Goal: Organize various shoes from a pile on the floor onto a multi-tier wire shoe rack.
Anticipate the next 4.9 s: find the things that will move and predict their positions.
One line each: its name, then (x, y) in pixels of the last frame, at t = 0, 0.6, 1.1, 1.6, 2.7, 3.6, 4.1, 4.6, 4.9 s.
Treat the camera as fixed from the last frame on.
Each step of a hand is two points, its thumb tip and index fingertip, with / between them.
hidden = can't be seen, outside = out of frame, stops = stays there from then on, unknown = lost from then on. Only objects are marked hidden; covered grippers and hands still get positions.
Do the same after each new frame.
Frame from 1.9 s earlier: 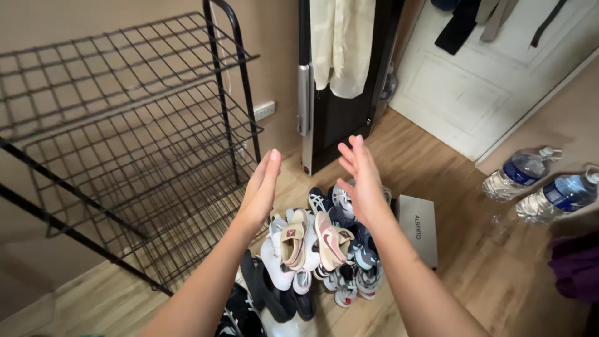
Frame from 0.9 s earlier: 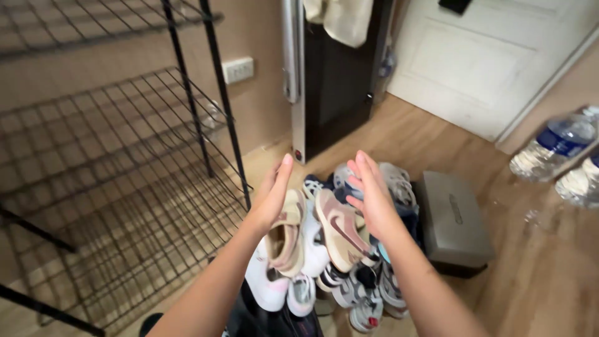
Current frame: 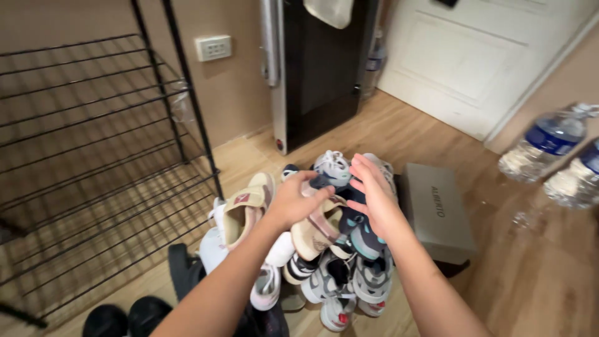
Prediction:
beige and pink Nike sneaker: (247, 212) (221, 218) (220, 209) (220, 209) (132, 177) (56, 151) (56, 149) (89, 157) (66, 154)
left hand: (330, 191)/(312, 174) (238, 206)/(223, 192) (242, 220)/(228, 212) (243, 222)/(232, 215) (168, 177)/(172, 160) (151, 166)/(158, 146) (150, 172)/(141, 144) (168, 185)/(165, 127) (171, 175)/(162, 106)
right hand: (359, 163)/(357, 157) (241, 200)/(256, 187) (239, 219)/(257, 212) (245, 223)/(260, 208) (212, 158)/(212, 126) (190, 141)/(178, 139) (180, 164)/(154, 145) (190, 146)/(207, 111) (190, 135)/(179, 118)

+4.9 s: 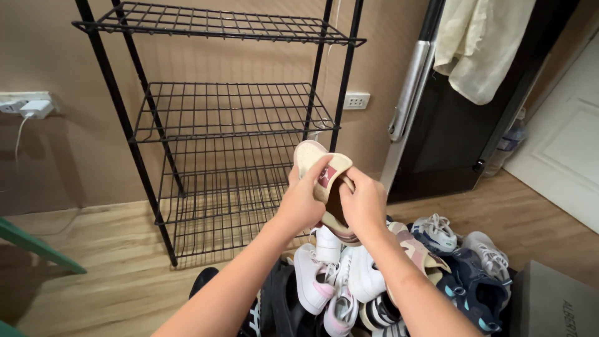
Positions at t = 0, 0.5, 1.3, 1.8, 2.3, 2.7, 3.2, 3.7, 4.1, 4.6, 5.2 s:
beige and pink Nike sneaker: (327, 187) (333, 180) (338, 111) (339, 66) (337, 15) outside outside outside outside outside outside
left hand: (317, 205)/(329, 156) (320, 192)/(340, 150) (312, 116)/(338, 81) (307, 58)/(347, 27) (320, 9)/outside outside outside outside/(315, 2) (310, 4)/(311, 8) (303, 1)/outside (306, 11)/(309, 6)
right hand: (343, 181)/(339, 167) (355, 164)/(349, 146) (356, 91)/(361, 80) (374, 32)/(358, 26) outside outside outside outside (309, 23)/outside (308, 17)/outside (297, 3)/outside

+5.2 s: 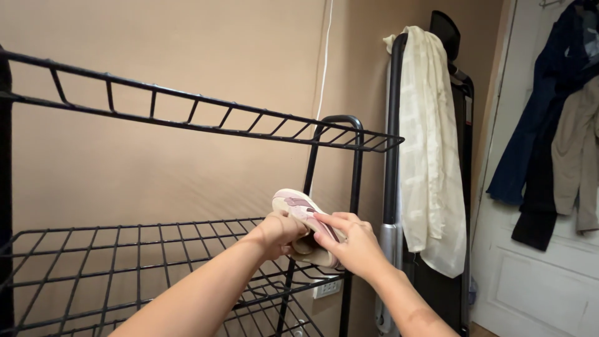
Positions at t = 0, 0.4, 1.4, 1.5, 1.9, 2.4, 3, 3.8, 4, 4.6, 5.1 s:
beige and pink Nike sneaker: (307, 225) (308, 222) (318, 217) (319, 217) (311, 217) (310, 215) (316, 225) (304, 220) stops
left hand: (308, 228)/(306, 219) (306, 227)/(306, 220) (311, 226)/(309, 222) (311, 227)/(307, 219) (312, 235)/(300, 213) (317, 232)/(298, 214) (356, 227)/(310, 215) outside outside outside outside
right hand: (317, 237)/(317, 214) (318, 239)/(319, 213) (330, 236)/(348, 209) (331, 235)/(342, 215) (328, 235)/(335, 213) (322, 237)/(337, 213) (366, 225)/(371, 213) outside outside outside outside

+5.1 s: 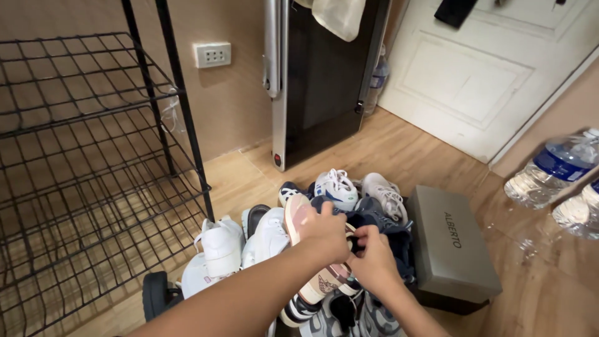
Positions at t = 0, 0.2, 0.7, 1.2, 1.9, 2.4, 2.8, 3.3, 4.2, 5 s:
beige and pink Nike sneaker: (318, 253) (319, 255) (317, 257) (306, 255) (281, 231) (213, 89) outside outside outside outside
left hand: (345, 260)/(342, 224) (342, 252)/(349, 231) (311, 224)/(323, 218) (305, 241)/(313, 228) (271, 230)/(268, 199) (217, 120)/(219, 80) (172, 9)/outside outside outside outside
right hand: (340, 253)/(359, 234) (342, 253)/(356, 246) (335, 234)/(335, 232) (327, 235)/(329, 229) (295, 225)/(293, 209) (218, 171)/(257, 73) (194, 53)/outside unknown

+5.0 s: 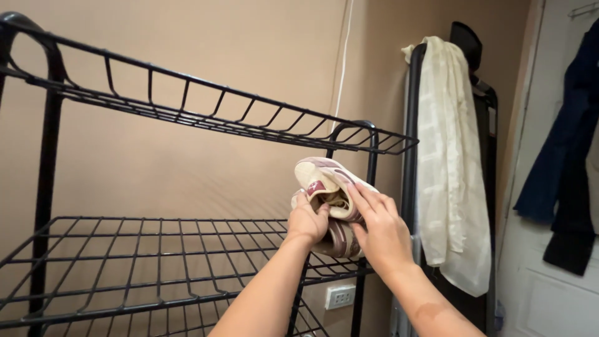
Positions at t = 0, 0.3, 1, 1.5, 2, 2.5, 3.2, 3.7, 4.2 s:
left hand: (327, 205)/(303, 189) (327, 209)/(298, 188) (327, 222)/(305, 205) (339, 239)/(316, 215) (334, 232)/(306, 223) (384, 241)/(352, 248) outside outside outside
right hand: (354, 227)/(350, 183) (350, 234)/(360, 185) (365, 241)/(383, 202) (356, 256)/(386, 204) (360, 252)/(387, 216) (410, 246)/(395, 253) outside outside outside

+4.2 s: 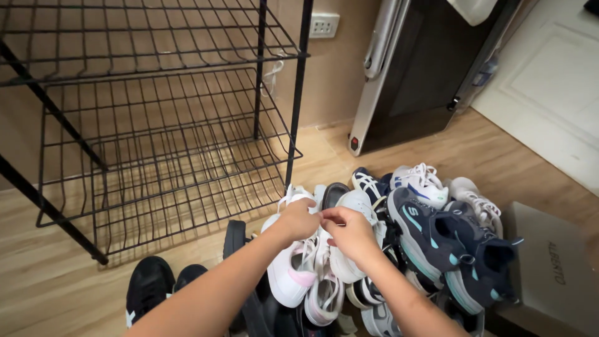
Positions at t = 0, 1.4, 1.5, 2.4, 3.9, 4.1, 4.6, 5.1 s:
plain white sneaker: (353, 236) (388, 238) (399, 227) hidden hidden hidden outside outside
left hand: (320, 214)/(312, 203) (369, 224)/(361, 208) (372, 213)/(364, 198) outside outside outside outside outside
right hand: (322, 221)/(318, 217) (386, 225)/(394, 225) (391, 210)/(399, 214) outside outside outside outside outside

